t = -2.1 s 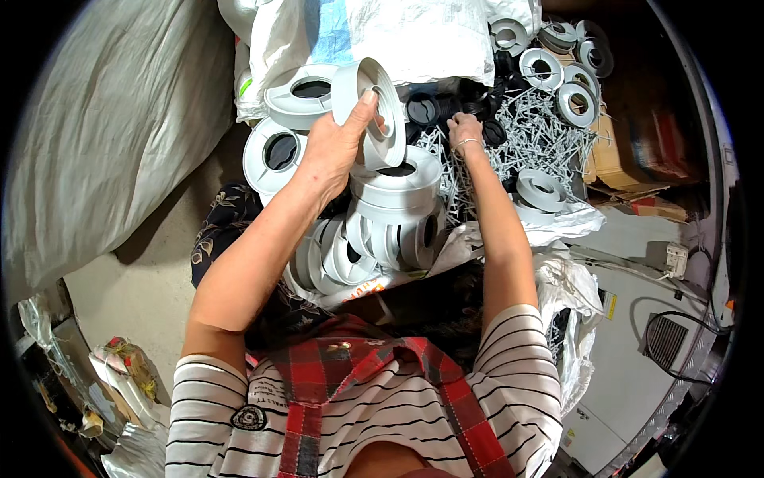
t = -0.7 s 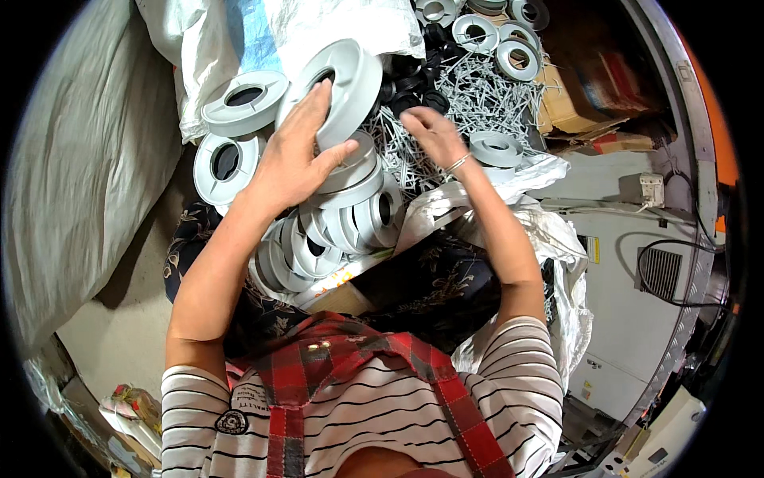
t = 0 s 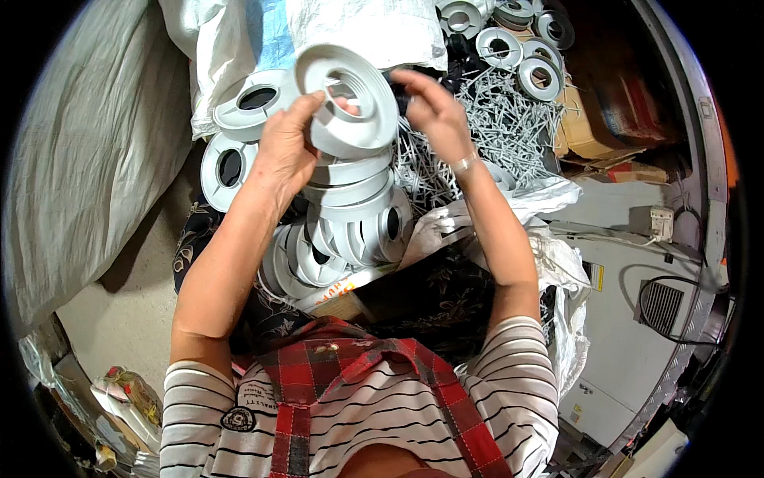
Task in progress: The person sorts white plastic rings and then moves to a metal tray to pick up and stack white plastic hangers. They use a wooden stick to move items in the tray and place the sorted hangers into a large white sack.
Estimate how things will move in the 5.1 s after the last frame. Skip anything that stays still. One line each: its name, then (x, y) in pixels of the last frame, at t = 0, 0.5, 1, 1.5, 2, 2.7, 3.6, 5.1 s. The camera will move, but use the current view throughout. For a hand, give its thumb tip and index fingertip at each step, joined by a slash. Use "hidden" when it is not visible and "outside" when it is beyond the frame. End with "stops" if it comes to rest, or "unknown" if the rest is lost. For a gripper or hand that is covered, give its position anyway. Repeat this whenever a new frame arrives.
white plastic ring: (346, 100) (305, 79) (359, 117) (366, 93) (381, 97) (279, 72) (279, 72) (294, 64)
white plastic ring: (498, 178) (498, 178) (498, 178) (498, 178) (476, 147) (457, 120) (324, 86) (173, 143)
black plastic cap: hidden (402, 83) (390, 118) (393, 105) (401, 102) (278, 67) (278, 67) (292, 60)
black plastic cap: hidden hidden hidden hidden hidden hidden (369, 89) (191, 123)
left hand: (320, 91)/(337, 97) (314, 91)/(316, 91) (332, 119)/(354, 117) (363, 131)/(362, 121) (378, 146)/(372, 102) (365, 102)/(359, 100) (334, 96)/(341, 93) (174, 158)/(187, 150)
right hand: (397, 111)/(402, 80) (387, 95)/(410, 72) (388, 155)/(366, 92) (371, 140)/(397, 87) (425, 79)/(388, 118) (457, 171)/(457, 140) (363, 117)/(377, 61) (309, 61)/(317, 59)

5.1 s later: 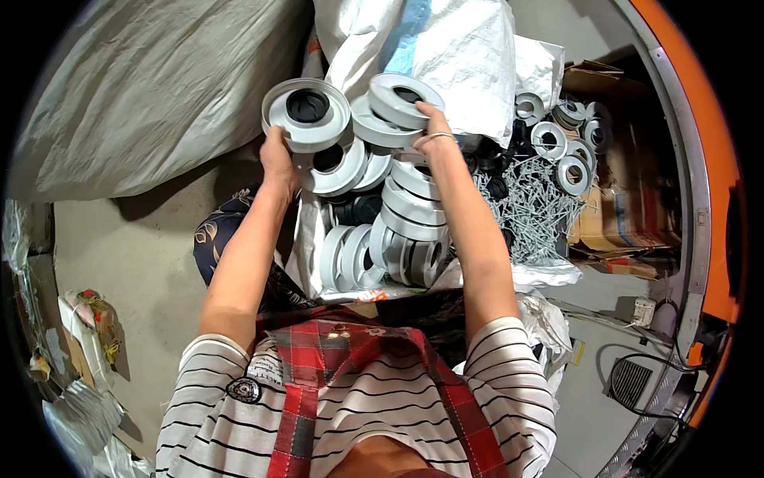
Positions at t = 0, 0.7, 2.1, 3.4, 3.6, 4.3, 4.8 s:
white plastic ring: (420, 174) (420, 174) (420, 174) (420, 174) (420, 174) (445, 166) (434, 158)
white plastic ring: (406, 99) (387, 101) (449, 126) hidden hidden hidden hidden
white plastic ring: (306, 114) (318, 108) (353, 118) hidden hidden hidden hidden
black plastic cap: (407, 96) (388, 97) (461, 122) hidden hidden hidden hidden
black plastic cap: (307, 105) (325, 102) hidden hidden hidden hidden hidden
small stack of white rings: (352, 155) (354, 144) (393, 122) hidden hidden hidden hidden
large stack of white rings: (412, 227) (412, 227) (412, 227) (412, 227) (412, 227) (409, 220) (413, 211)
left hand: (280, 126)/(292, 126) (311, 123)/(318, 137) (344, 139)/(314, 114) (240, 55)/(245, 41) (340, 164)/(341, 164) (382, 228)/(368, 213) (377, 177)/(381, 183)
right hand: (416, 101)/(418, 102) (410, 105)/(410, 101) (471, 140)/(459, 130) (526, 135)/(523, 156) (492, 187)/(487, 198) (448, 202)/(447, 203) (435, 191)/(435, 189)

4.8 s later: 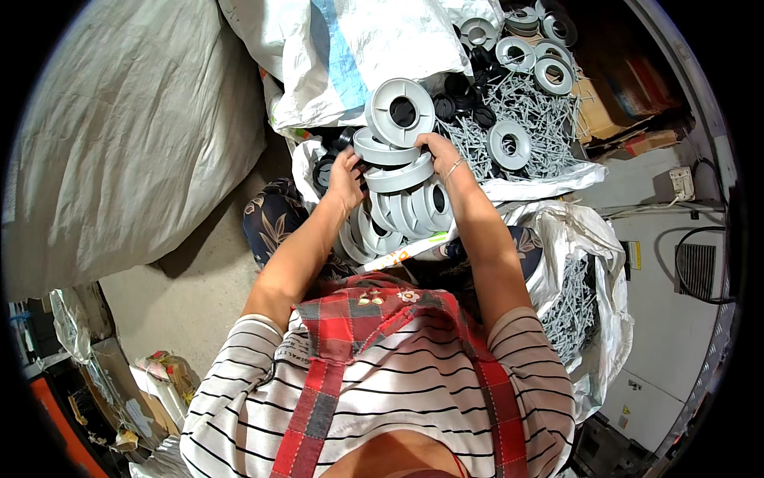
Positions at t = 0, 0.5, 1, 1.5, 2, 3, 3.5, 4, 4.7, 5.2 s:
white plastic ring: (400, 112) (407, 104) (468, 162) (467, 163) (468, 165) (476, 164) (510, 109) (478, 80) hidden hidden
large stack of white rings: (396, 165) (402, 149) (435, 188) (424, 191) (424, 194) (428, 188) (443, 132) (427, 129) hidden hidden
left hand: (352, 149)/(364, 154) (373, 146)/(371, 148) (432, 190)/(405, 178) (384, 202)/(359, 196) (384, 197)/(360, 187) (382, 192)/(380, 194) (391, 178)/(362, 159) (380, 181)/(356, 182) unknown
right hand: (416, 141)/(416, 140) (428, 131)/(425, 128) (473, 183)/(468, 179) (471, 172)/(470, 162) (472, 176)/(464, 165) (486, 170)/(476, 166) (496, 145)/(502, 137) (487, 114)/(478, 113) unknown

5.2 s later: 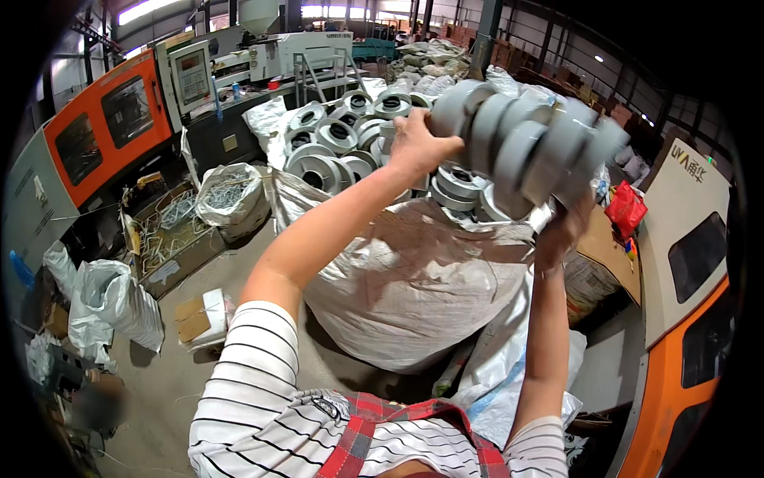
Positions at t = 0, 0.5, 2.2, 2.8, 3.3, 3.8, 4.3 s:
large stack of white rings: (523, 143) (408, 170) hidden hidden hidden hidden hidden
left hand: (457, 143)/(422, 115) (384, 184)/(379, 153) (283, 234)/(284, 219) (225, 324)/(226, 327) (201, 310)/(204, 315) (180, 298)/(182, 300) (174, 290)/(173, 291)
right hand: (580, 199)/(583, 180) (446, 192)/(460, 179) (366, 142)/(359, 131) (267, 162)/(266, 161) (223, 208)/(217, 207) (210, 207)/(210, 206) (217, 230)/(219, 231)

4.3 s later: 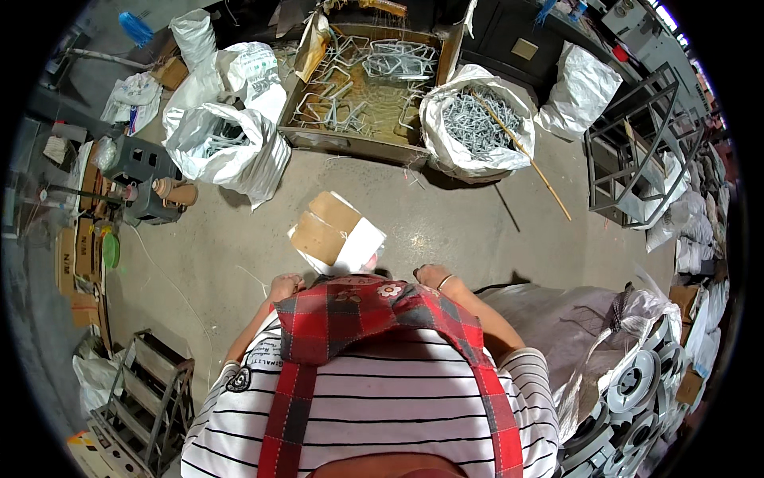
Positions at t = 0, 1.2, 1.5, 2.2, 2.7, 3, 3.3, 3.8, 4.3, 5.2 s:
long wooden stick: (525, 153) (525, 153) (525, 153) (525, 153) (523, 153) (544, 152) (534, 151) (457, 104) (438, 79) (426, 104)
pile of white plastic hangers: (400, 60) (400, 60) (400, 60) (400, 60) (400, 60) (400, 60) (400, 60) (400, 60) (400, 60) (377, 69)
left hand: (299, 279)/(298, 285) (310, 204)/(307, 201) (294, 195)/(290, 197) (295, 171)/(294, 175) (357, 144)/(358, 141) (351, 153)/(353, 147) (349, 159)/(352, 153) (345, 160)/(350, 154) (349, 141)/(352, 138) (352, 151)/(354, 144)
right hand: (420, 285)/(421, 282) (393, 191)/(397, 192) (383, 220)/(383, 222) (488, 164)/(496, 160) (512, 145)/(516, 145) (513, 129)/(518, 128) (508, 143)/(510, 142) (422, 101)/(424, 99) (391, 59)/(394, 60) (388, 92)/(389, 89)

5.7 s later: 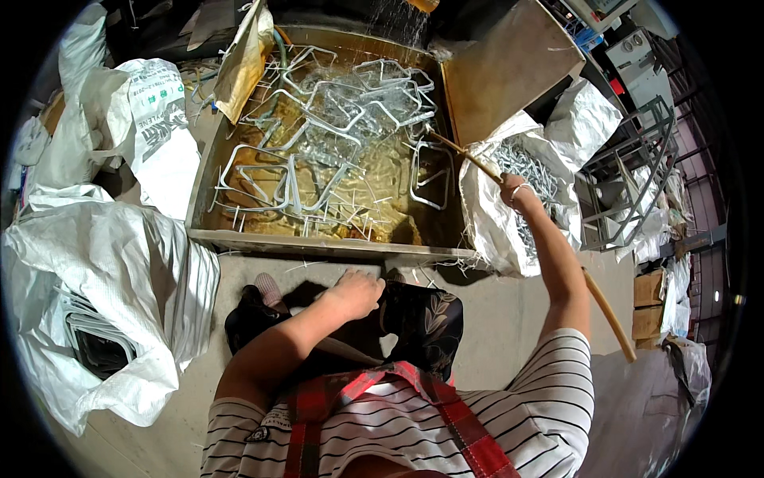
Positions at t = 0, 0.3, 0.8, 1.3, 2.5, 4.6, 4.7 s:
long wooden stick: (537, 215) (498, 210) (441, 148) (438, 121) (490, 231) (502, 268) (512, 264)
pile of white plastic hangers: (362, 110) (364, 104) (358, 108) (334, 113) (311, 162) (327, 178) (327, 177)
left hand: (375, 307)/(375, 288) (370, 301)/(369, 281) (366, 293)/(371, 279) (374, 302)/(374, 295) (367, 297)/(364, 277) stops
right hand: (503, 186)/(503, 185) (463, 170)/(463, 173) (434, 148)/(436, 152) (431, 125)/(435, 129) (481, 236)/(474, 231) (499, 276)/(497, 271) (510, 269)/(508, 262)

